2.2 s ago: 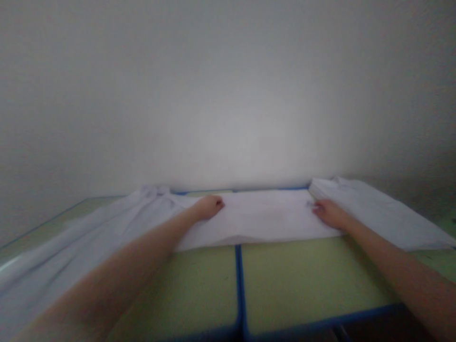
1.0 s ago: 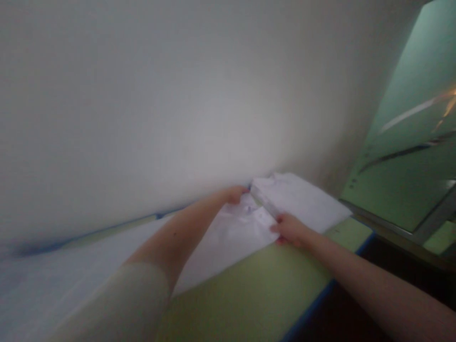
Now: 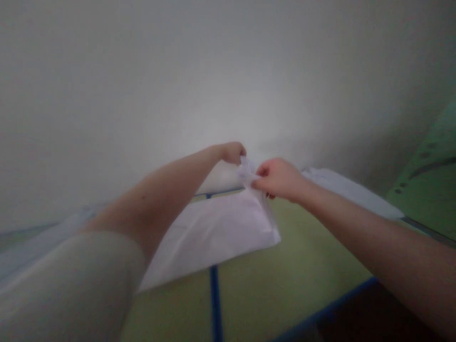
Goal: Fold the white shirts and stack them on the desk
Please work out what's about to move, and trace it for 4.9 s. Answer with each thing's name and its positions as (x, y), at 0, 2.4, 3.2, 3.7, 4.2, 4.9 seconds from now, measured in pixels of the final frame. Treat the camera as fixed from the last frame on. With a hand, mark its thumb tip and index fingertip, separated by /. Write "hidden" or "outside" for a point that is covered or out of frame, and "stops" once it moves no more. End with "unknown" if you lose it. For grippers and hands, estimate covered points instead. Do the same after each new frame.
white collared shirt: (217, 228) (153, 257) (166, 249) (176, 241) (159, 250) (178, 251)
left hand: (239, 164)/(244, 162) outside/(207, 327) (228, 302)/(229, 276) (186, 266)/(196, 253) (123, 255)/(139, 245) (124, 258)/(133, 233)
right hand: (256, 186)/(257, 186) (203, 313)/(202, 274) unknown

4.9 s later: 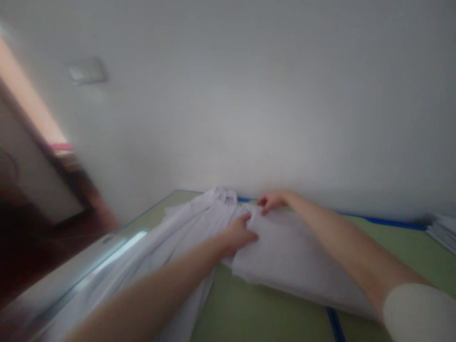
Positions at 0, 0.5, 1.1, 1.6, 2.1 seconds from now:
white collared shirt: (292, 255) (291, 252) (285, 249) (292, 250) (284, 248)
left hand: (258, 240)/(257, 220) (246, 250)/(249, 224) (234, 241)/(243, 219) unknown
right hand: (264, 217)/(258, 213) (263, 213)/(256, 211) (260, 207)/(263, 211) (307, 216)/(307, 219) unknown

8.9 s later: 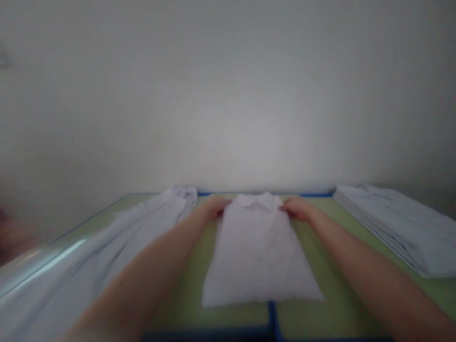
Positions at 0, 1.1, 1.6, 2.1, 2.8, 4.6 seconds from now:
white collared shirt: (258, 249) (257, 245) (258, 244) (258, 243) (257, 239) (261, 248)
right hand: (279, 210)/(283, 209) (281, 216)/(287, 219) (279, 207)/(283, 210) (283, 213)/(289, 217) (283, 230)/(289, 234) (285, 222)/(281, 219)

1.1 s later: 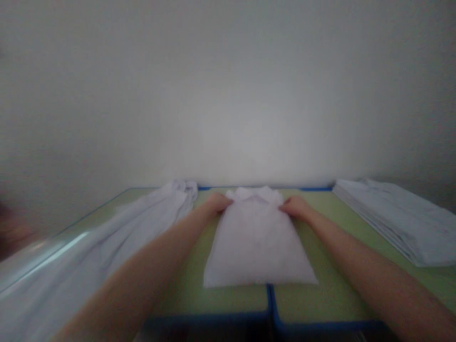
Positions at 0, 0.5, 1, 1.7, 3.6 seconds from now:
right hand: (280, 209)/(286, 212) (278, 200)/(282, 204) (282, 206)/(288, 210) (282, 223)/(288, 226) (284, 215)/(280, 212)

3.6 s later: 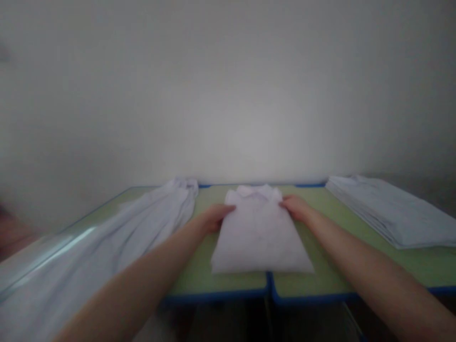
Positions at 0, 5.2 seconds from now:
right hand: (279, 208)/(276, 206) (299, 239)/(298, 239)

